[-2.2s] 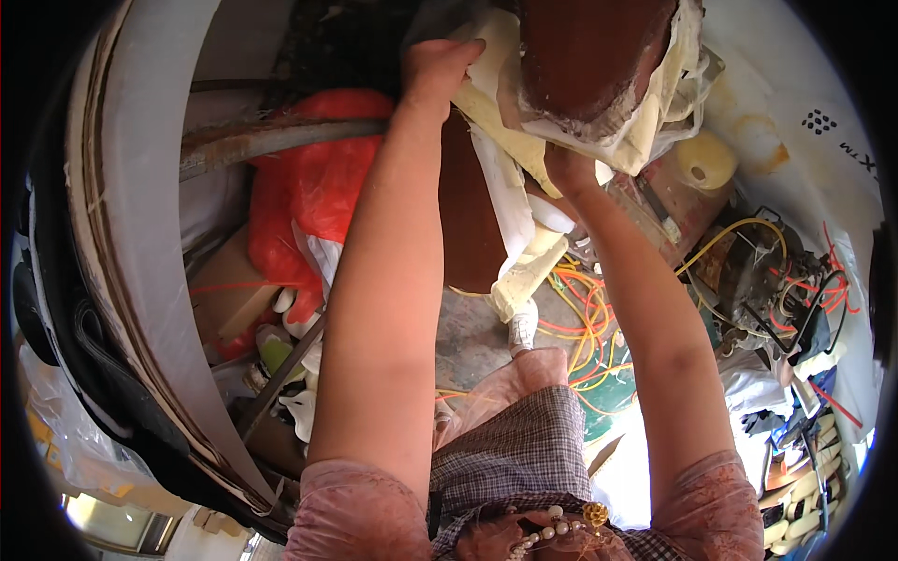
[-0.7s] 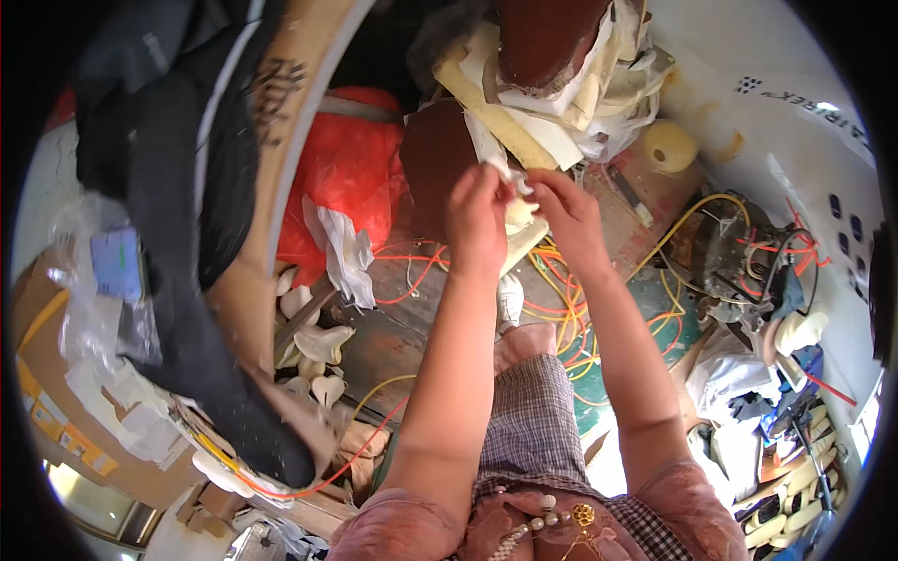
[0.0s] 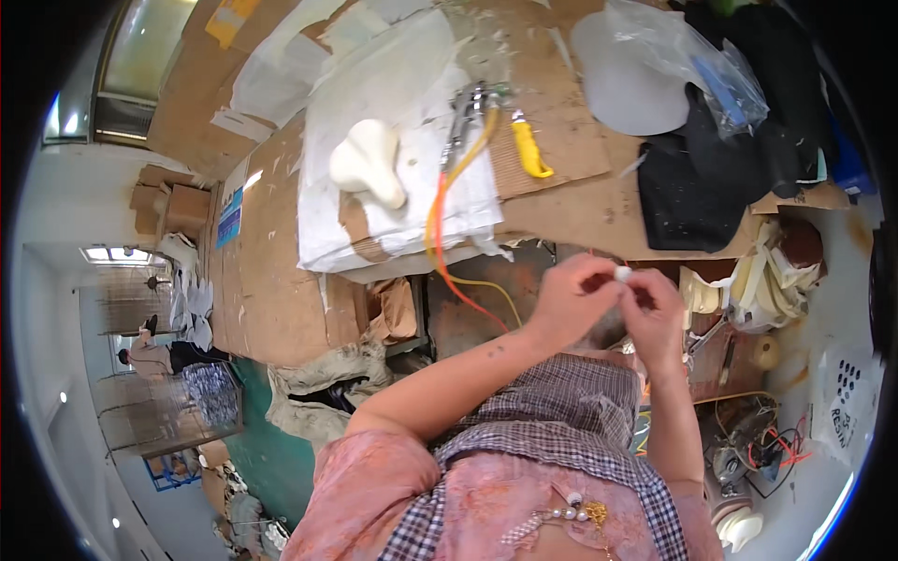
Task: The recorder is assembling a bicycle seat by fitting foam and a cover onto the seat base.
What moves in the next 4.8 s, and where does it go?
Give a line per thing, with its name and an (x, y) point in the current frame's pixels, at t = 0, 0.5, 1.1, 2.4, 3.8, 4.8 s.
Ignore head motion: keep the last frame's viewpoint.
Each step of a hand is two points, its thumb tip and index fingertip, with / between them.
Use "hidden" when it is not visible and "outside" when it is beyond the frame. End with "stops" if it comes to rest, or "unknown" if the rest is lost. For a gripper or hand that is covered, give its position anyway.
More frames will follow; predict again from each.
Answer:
small white foam piece: (622, 275) (419, 279) (471, 247) (370, 288) (374, 322) (357, 331)
left hand: (614, 284)/(616, 274) (419, 293)/(418, 277) (459, 249)/(464, 239) (370, 308)/(362, 300) (372, 329)/(377, 325) (363, 348)/(362, 343)
right hand: (624, 290)/(627, 284) (427, 286)/(427, 282) (477, 243)/(472, 247) (383, 293)/(386, 290) (376, 322)/(379, 326) (371, 336)/(374, 332)

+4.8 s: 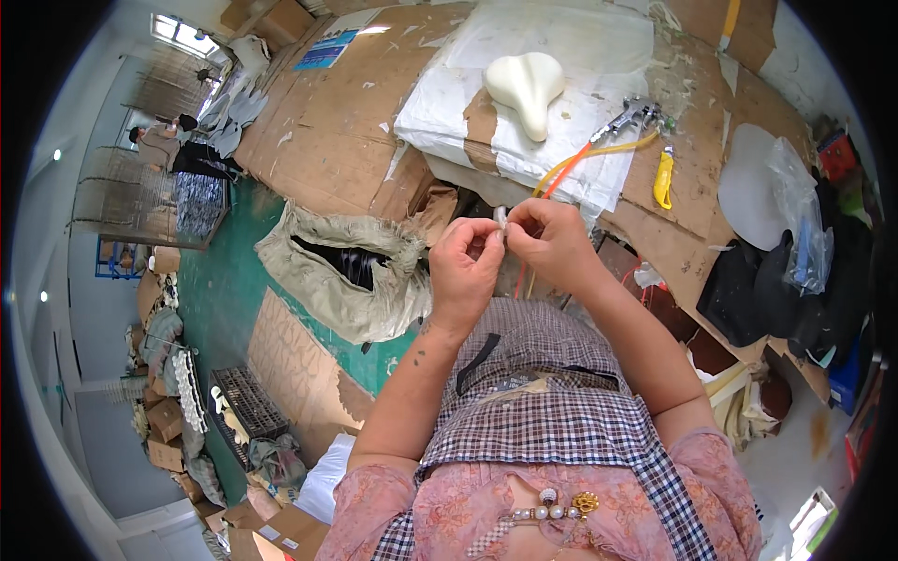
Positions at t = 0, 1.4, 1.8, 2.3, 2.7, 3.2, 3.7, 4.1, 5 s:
white foam bicycle seat: (526, 88) (526, 88) (526, 88) (526, 88) (526, 88) (526, 88) (524, 96) (509, 72) (518, 96)
small white foam piece: (501, 217) (358, 159) (361, 155) (475, 127) (563, 128) (572, 113) (580, 102) (586, 92) (532, 73)
left hand: (500, 235)/(498, 231) (353, 166)/(355, 164) (359, 164)/(358, 160) (463, 134)/(462, 122) (553, 124)/(565, 113) (532, 113)/(512, 97) (533, 123)/(496, 107) (506, 88)/(480, 85) (515, 104)/(519, 119)
right hand: (511, 230)/(513, 229) (368, 159)/(368, 162) (372, 164)/(378, 165) (524, 217)/(516, 199) (601, 153)/(596, 145) (586, 129)/(586, 125) (576, 101)/(580, 101) (585, 93)/(589, 93) (536, 75)/(536, 73)

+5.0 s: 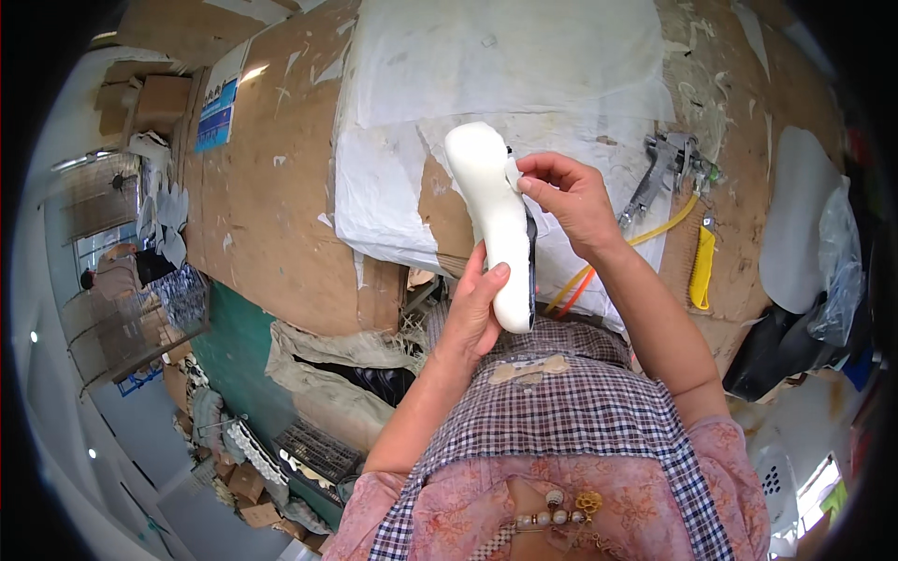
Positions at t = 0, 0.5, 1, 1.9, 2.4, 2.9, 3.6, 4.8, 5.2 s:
white foam bicycle seat: (498, 217) (497, 219) (492, 234) (508, 236) (514, 235) (512, 235) (512, 231) (504, 230) (504, 233)
small white foam piece: (512, 174) (507, 173) (496, 175) (516, 130) (526, 139) (519, 133) (516, 129) (532, 142) (523, 153)
left hand: (505, 263)/(507, 238) (502, 263)/(502, 239) (478, 141)/(463, 114) (517, 148)/(507, 144) (524, 151)/(516, 148) (520, 143)/(518, 142) (519, 139)/(518, 141) (522, 148)/(517, 147) (517, 154)/(518, 153)
right hand: (521, 183)/(518, 166) (517, 180)/(515, 167) (507, 182)/(501, 169) (535, 134)/(530, 123) (535, 143)/(529, 145) (533, 140)/(539, 135) (530, 134)/(528, 125) (644, 326)/(648, 316) (532, 168)/(529, 151)

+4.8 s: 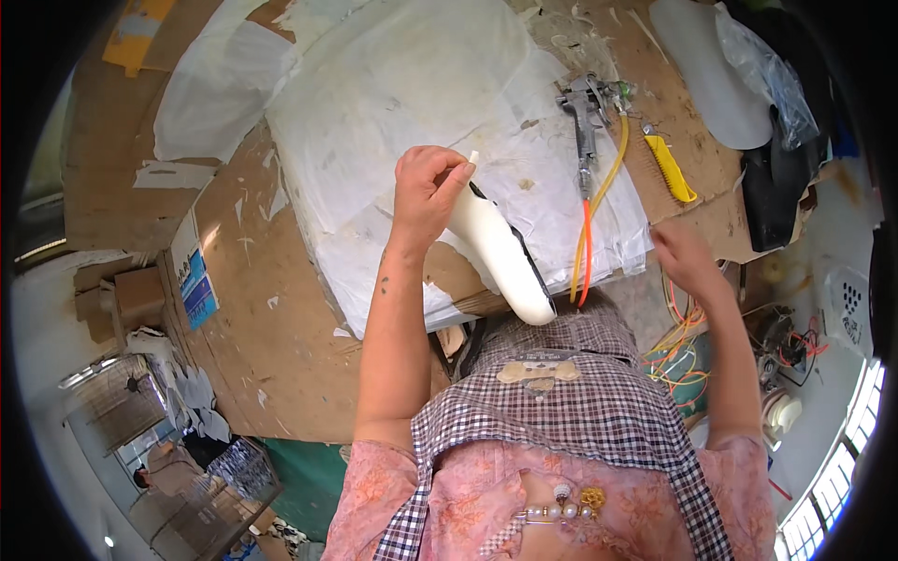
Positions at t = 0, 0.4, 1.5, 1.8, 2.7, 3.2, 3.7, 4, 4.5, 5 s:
small white foam piece: (473, 158) (471, 171) (473, 187) (474, 196) (467, 200) (449, 187) (457, 198) stops
left hand: (468, 168)/(464, 170) (467, 175)/(468, 174) (467, 187)/(464, 175) (463, 196)/(460, 181) (451, 187)/(451, 186) (437, 173)/(450, 179) (443, 179)/(450, 180) (447, 190)/(443, 186) (454, 189)/(449, 186) (454, 190)/(451, 188)
right hand: (657, 248)/(655, 238) (485, 178)/(475, 167) (480, 193)/(472, 182) (484, 201)/(480, 198) (493, 213)/(470, 195) (493, 214)/(456, 188) (491, 205)/(459, 188) (490, 203)/(477, 198) (474, 209)/(473, 211) (469, 207)/(476, 213)

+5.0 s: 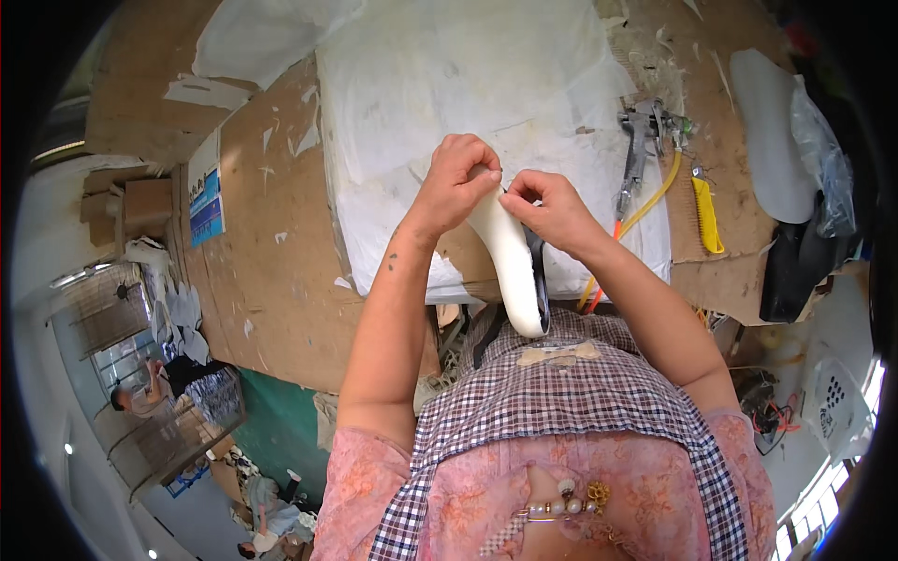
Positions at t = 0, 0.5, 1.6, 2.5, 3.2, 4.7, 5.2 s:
left hand: (495, 178)/(492, 175) (502, 178)/(494, 173) (500, 184)/(508, 173) (493, 177)/(491, 173) (492, 179)/(497, 176) (496, 197)/(500, 178) (484, 196)/(493, 183)
right hand: (506, 198)/(511, 205) (521, 184)/(511, 199) (525, 206)/(521, 199) (535, 223)/(505, 200) (513, 199)/(518, 198) (521, 204)/(518, 203) (519, 216)/(512, 204)

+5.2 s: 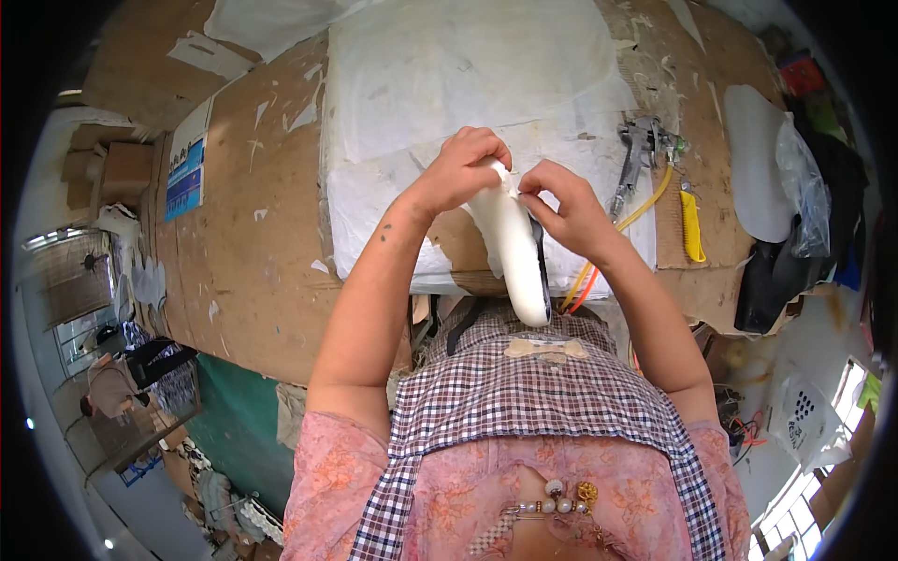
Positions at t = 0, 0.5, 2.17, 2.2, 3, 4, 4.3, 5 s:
white foam bicycle seat: (514, 240) (516, 239) (527, 234) (527, 234) (535, 237) (540, 230) (527, 217) (533, 236)
small white foam piece: (512, 188) (510, 177) (526, 181) (526, 181) (535, 178) (541, 177) (534, 173) (571, 155)
left hand: (495, 179)/(504, 169) (502, 166)/(508, 170) (513, 162)/(516, 163) (512, 164)/(515, 162) (521, 166)/(524, 163) (513, 135)/(513, 129) (543, 220)/(476, 188) (564, 185)/(562, 168)
right hand: (527, 203)/(523, 190) (532, 214)/(513, 186) (532, 178)/(531, 178) (532, 179)/(532, 178) (538, 184)/(541, 177) (543, 185)/(539, 168) (539, 179)/(539, 161) (591, 156)/(589, 144)

